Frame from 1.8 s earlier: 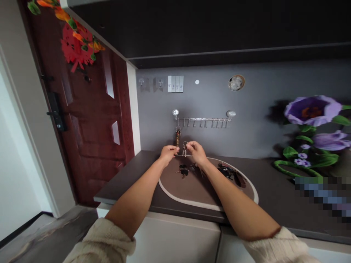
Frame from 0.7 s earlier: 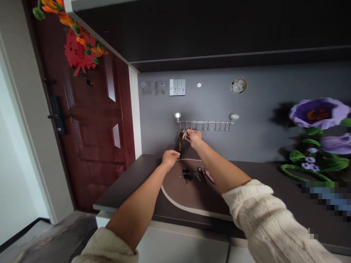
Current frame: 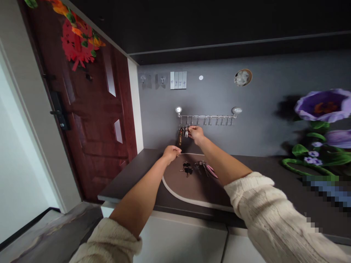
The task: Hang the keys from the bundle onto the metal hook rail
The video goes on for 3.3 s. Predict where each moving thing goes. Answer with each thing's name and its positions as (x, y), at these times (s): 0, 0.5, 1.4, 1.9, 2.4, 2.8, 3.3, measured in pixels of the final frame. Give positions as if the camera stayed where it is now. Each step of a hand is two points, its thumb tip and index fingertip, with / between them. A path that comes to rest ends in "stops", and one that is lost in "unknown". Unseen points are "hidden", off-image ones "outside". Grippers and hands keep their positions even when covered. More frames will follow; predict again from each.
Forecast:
single black-headed key: (186, 165) (186, 165) (186, 165) (185, 162) (188, 158) (188, 158) (190, 153)
left hand: (180, 151)/(182, 152) (181, 161)/(185, 158) (183, 160)/(184, 161) (184, 155)/(185, 156) (187, 151)/(187, 151) (188, 150)/(187, 150) (188, 147)/(188, 147)
right hand: (189, 129)/(189, 128) (189, 142)/(189, 139) (190, 160)/(189, 161) (189, 162)/(189, 160) (189, 154)/(188, 154) (189, 153)/(187, 153) (192, 149)/(190, 150)

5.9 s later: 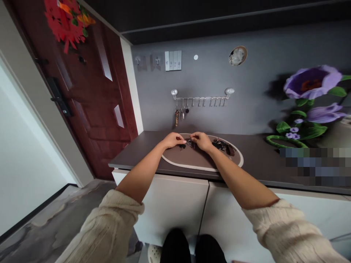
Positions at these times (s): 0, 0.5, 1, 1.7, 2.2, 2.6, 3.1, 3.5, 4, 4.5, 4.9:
small bunch of black-headed keys: (183, 146) (182, 145) (182, 142) (185, 137) (186, 138) (188, 137) (192, 129) (195, 113) stops
left hand: (187, 142)/(185, 143) (186, 143)/(184, 145) (184, 137)/(184, 138) (183, 133)/(184, 133) (185, 134)/(185, 134) (186, 133)/(185, 133) (185, 134)/(185, 136) stops
right hand: (192, 138)/(189, 137) (191, 139)/(189, 138) (190, 139)/(188, 138) (188, 135)/(187, 136) (188, 134)/(187, 135) (191, 132)/(191, 133) (195, 124)/(195, 125) (198, 108)/(196, 110) (197, 106)/(195, 107) (197, 108)/(195, 109) (197, 111)/(195, 111)

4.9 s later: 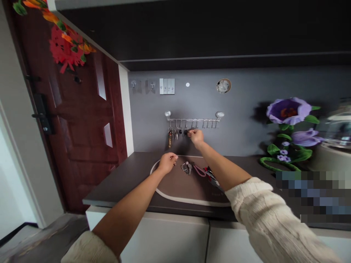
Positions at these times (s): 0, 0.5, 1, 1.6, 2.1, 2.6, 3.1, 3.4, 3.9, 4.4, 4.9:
silver key on a large ring: (185, 168) (185, 168) (185, 168) (182, 166) (185, 164) (187, 163) (187, 161) (187, 157) (190, 145) (193, 132) (192, 133)
left hand: (177, 157)/(178, 159) (181, 162)/(180, 161) (183, 165)/(183, 165) (182, 160)/(182, 161) (182, 158)/(182, 158) (184, 158)/(183, 157) (185, 155)/(185, 155) (184, 155)/(184, 155) (186, 157)/(186, 157) stops
right hand: (190, 132)/(188, 132) (188, 153)/(187, 153) (190, 162)/(187, 162) (188, 164)/(186, 163) (186, 160)/(185, 162) (187, 158)/(187, 159) (188, 154)/(188, 156) (190, 153)/(189, 155) (192, 141)/(192, 143) (196, 127)/(195, 128) (195, 128)/(194, 129)

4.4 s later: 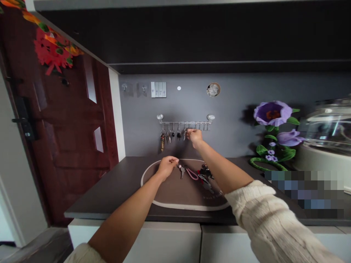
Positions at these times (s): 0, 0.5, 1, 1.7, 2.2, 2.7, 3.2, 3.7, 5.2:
keys with pink loop strap: (190, 173) (190, 173) (190, 173) (190, 173) (190, 173) (188, 172) (187, 171) (188, 170) (193, 154)
left hand: (179, 160)/(179, 162) (179, 160)/(179, 161) (179, 160)/(178, 161) (178, 162)/(178, 162) (179, 164)/(178, 164) (184, 167)/(184, 168) (182, 163)/(182, 164) (183, 158)/(183, 157) (182, 154)/(182, 153)
right hand: (188, 130)/(187, 131) (187, 131)/(186, 131) (188, 133)/(187, 133) (188, 150)/(186, 149) (189, 164)/(187, 165) unknown

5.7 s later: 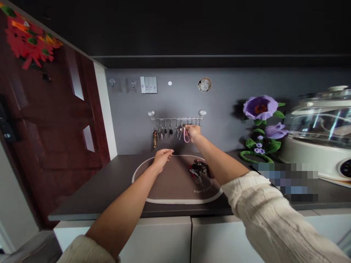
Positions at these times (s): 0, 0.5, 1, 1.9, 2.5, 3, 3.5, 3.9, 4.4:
keys with red strap: (196, 174) (196, 174) (196, 174) (196, 174) (196, 174) (194, 177) (190, 169) (185, 160) (185, 157)
left hand: (174, 151)/(173, 152) (173, 150)/(173, 152) (174, 152)/(174, 153) (188, 164)/(188, 161) (192, 171)/(192, 169) (191, 168)/(190, 168) (187, 159)/(186, 159) (181, 153)/(180, 154) (180, 151)/(180, 151)
right hand: (185, 127)/(184, 126) (184, 130)/(183, 129) (186, 133)/(185, 133) (194, 147)/(193, 146) (194, 155)/(192, 155) (194, 155)/(192, 155) (193, 155)/(192, 155) (189, 159)/(189, 159) (188, 159)/(186, 160)

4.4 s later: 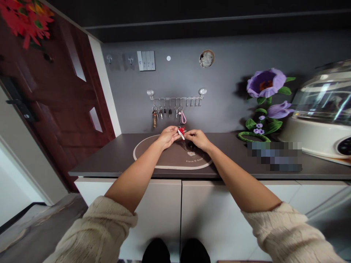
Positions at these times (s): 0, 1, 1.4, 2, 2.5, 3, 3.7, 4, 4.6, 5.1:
keys with red strap: (182, 133) (185, 129) (186, 121) (188, 111) (187, 113) stops
left hand: (178, 128)/(177, 129) (183, 131)/(181, 132) (182, 131)/(180, 130) (180, 131)/(180, 133) (181, 132)/(180, 134) (181, 134)/(181, 135) (189, 138)/(190, 137) (191, 140)/(194, 140) (189, 137)/(190, 139) (187, 132)/(188, 134)
right hand: (184, 135)/(183, 137) (187, 121)/(186, 122) (187, 112)/(187, 114) (191, 101)/(189, 103) (190, 104)/(188, 106) (190, 105)/(188, 106) (197, 136)/(196, 136) (196, 138)/(196, 137) stops

